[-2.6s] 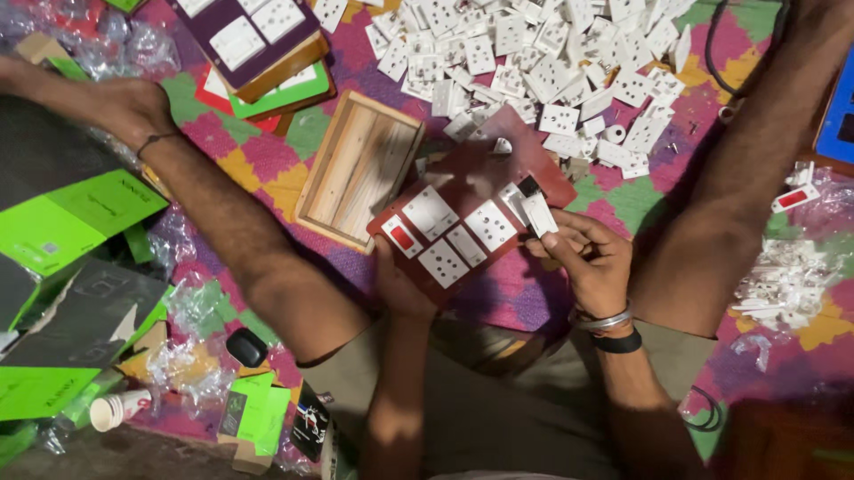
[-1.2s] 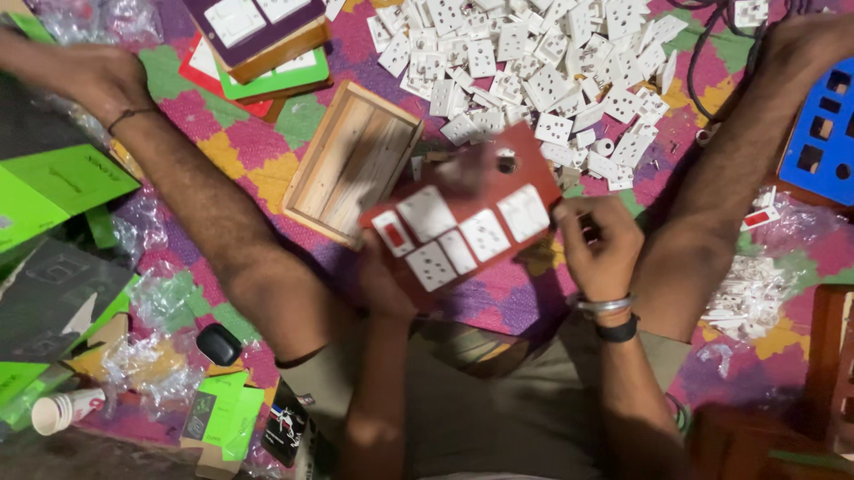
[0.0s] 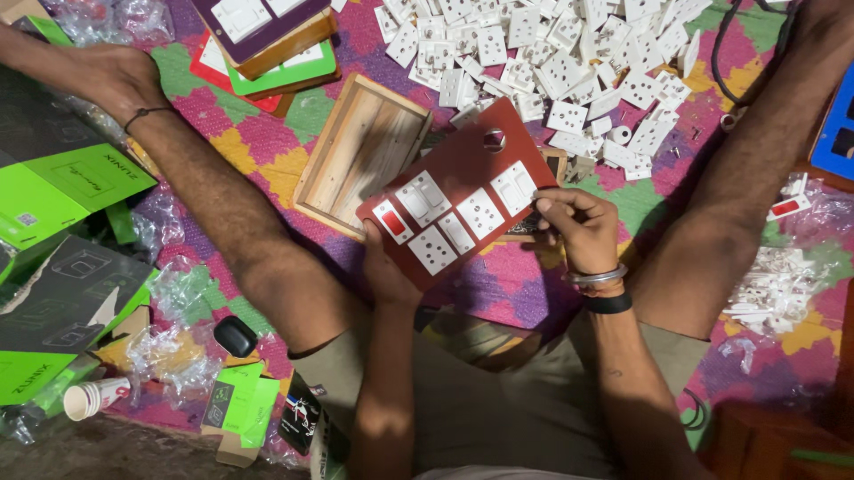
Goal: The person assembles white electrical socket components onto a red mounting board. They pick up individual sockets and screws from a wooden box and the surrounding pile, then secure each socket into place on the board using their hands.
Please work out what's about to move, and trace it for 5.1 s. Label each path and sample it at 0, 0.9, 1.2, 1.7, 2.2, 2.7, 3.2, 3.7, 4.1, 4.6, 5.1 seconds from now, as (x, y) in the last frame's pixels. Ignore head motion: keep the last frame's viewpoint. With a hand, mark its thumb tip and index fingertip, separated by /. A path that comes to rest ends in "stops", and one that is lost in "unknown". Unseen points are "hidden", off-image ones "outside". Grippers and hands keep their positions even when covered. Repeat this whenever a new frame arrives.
red mounting board: (458, 195) (461, 196) (450, 187) (435, 179) (447, 193) (454, 191) (460, 192) (465, 190) (431, 176) (439, 185) (468, 204)
white switch module: (515, 188) (516, 189) (503, 174) (486, 163) (500, 179) (509, 181) (516, 183) (519, 182) (479, 155) (489, 169) (529, 202)
left hand: (362, 227)/(400, 199) (365, 228)/(402, 198) (351, 225)/(382, 193) (341, 225)/(375, 190) (358, 225)/(393, 199) (364, 224)/(398, 196) (367, 229)/(403, 198) (365, 228)/(403, 196) (333, 227)/(363, 190) (344, 225)/(374, 193) (376, 225)/(411, 199)
right hand: (541, 206)/(540, 195) (535, 198)/(569, 177) (545, 191)/(560, 176) (522, 207)/(523, 202) (551, 214)/(557, 224) (529, 213)/(522, 204) (531, 208)/(545, 207) (529, 206)/(527, 211) (511, 214)/(511, 202) (514, 211)/(512, 203) (553, 195)/(549, 186)

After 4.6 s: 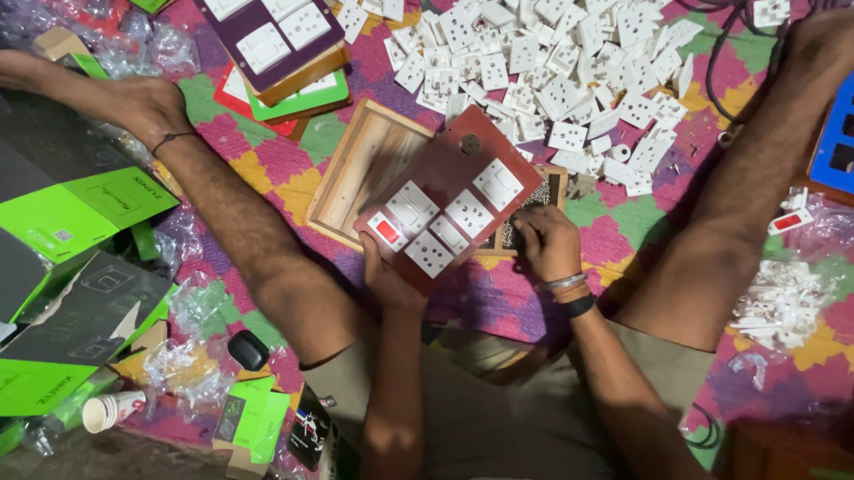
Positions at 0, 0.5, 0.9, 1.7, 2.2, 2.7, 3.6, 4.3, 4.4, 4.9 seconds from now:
red mounting board: (450, 199) (477, 218) (481, 222) (424, 192) (455, 208) (495, 232) (489, 206) (517, 299) (517, 310) (367, 262)
white switch module: (498, 184) (536, 216) (540, 222) (473, 172) (507, 199) (543, 239) (559, 204) (425, 215) (408, 217) (327, 224)
left hand: (359, 236)/(388, 206) (389, 237)/(422, 213) (395, 240)/(431, 218) (341, 237)/(375, 201) (370, 232)/(404, 204) (411, 240)/(440, 224) (400, 234)/(391, 201) (514, 314)/(548, 257) (493, 300)/(534, 265) (338, 278)/(369, 251)
right hand: (522, 224)/(520, 217) (559, 209)/(556, 201) (550, 208)/(565, 190) (517, 227)/(523, 218) (545, 221)/(547, 215) (544, 235)/(552, 232) (576, 208)/(568, 179) (521, 207)/(509, 223) (502, 197)/(491, 218) (496, 228)/(493, 216)

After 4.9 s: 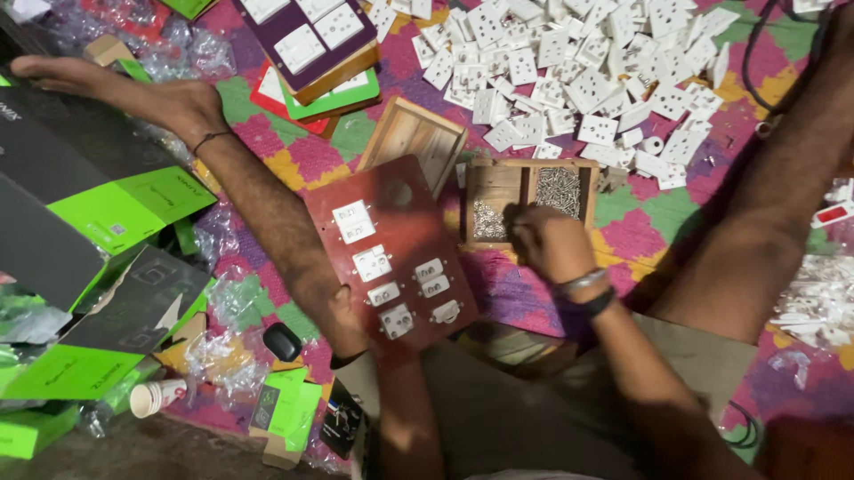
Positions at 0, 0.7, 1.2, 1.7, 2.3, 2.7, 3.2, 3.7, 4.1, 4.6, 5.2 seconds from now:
red mounting board: (391, 259) (434, 247) (477, 251) (480, 250) (477, 247) (478, 248) (479, 248) (412, 247) (428, 243) (460, 242) (468, 248)
white switch module: (352, 221) (403, 200) (461, 203) (468, 201) (464, 198) (464, 201) (464, 201) (376, 201) (395, 193) (442, 194) (455, 201)
left hand: (364, 274)/(393, 248) (386, 253)/(414, 245) (445, 266)/(460, 291) (442, 258)/(467, 254) (435, 254)/(464, 248) (436, 255)/(468, 247) (436, 259)/(470, 246) (363, 264)/(388, 228) (381, 257)/(409, 238) (419, 254)/(446, 242) (437, 258)/(470, 240)
right hand: (519, 221)/(515, 210) (487, 227)/(483, 220) (490, 195)/(485, 196) (490, 194)/(486, 197) (493, 211)/(489, 200) (503, 213)/(491, 203) (507, 208)/(495, 203) (501, 225)/(500, 215) (488, 222)/(487, 217) (482, 208)/(479, 204) (485, 209)/(478, 209)

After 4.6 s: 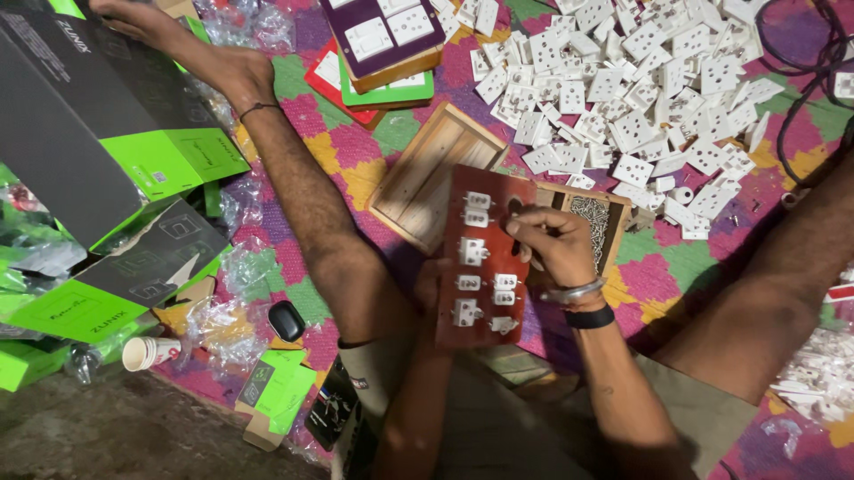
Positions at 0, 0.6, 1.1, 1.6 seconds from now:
red mounting board: (486, 259) (497, 264) (495, 263) (468, 252)
white switch module: (476, 209) (492, 217) (491, 214) (451, 202)
left hand: (444, 263)/(472, 256) (465, 269)/(500, 256) (471, 277)/(508, 264) (425, 264)/(455, 236)
right hand: (517, 228)/(515, 224) (520, 229)/(513, 228) (514, 243)/(509, 237) (553, 215)/(553, 207)

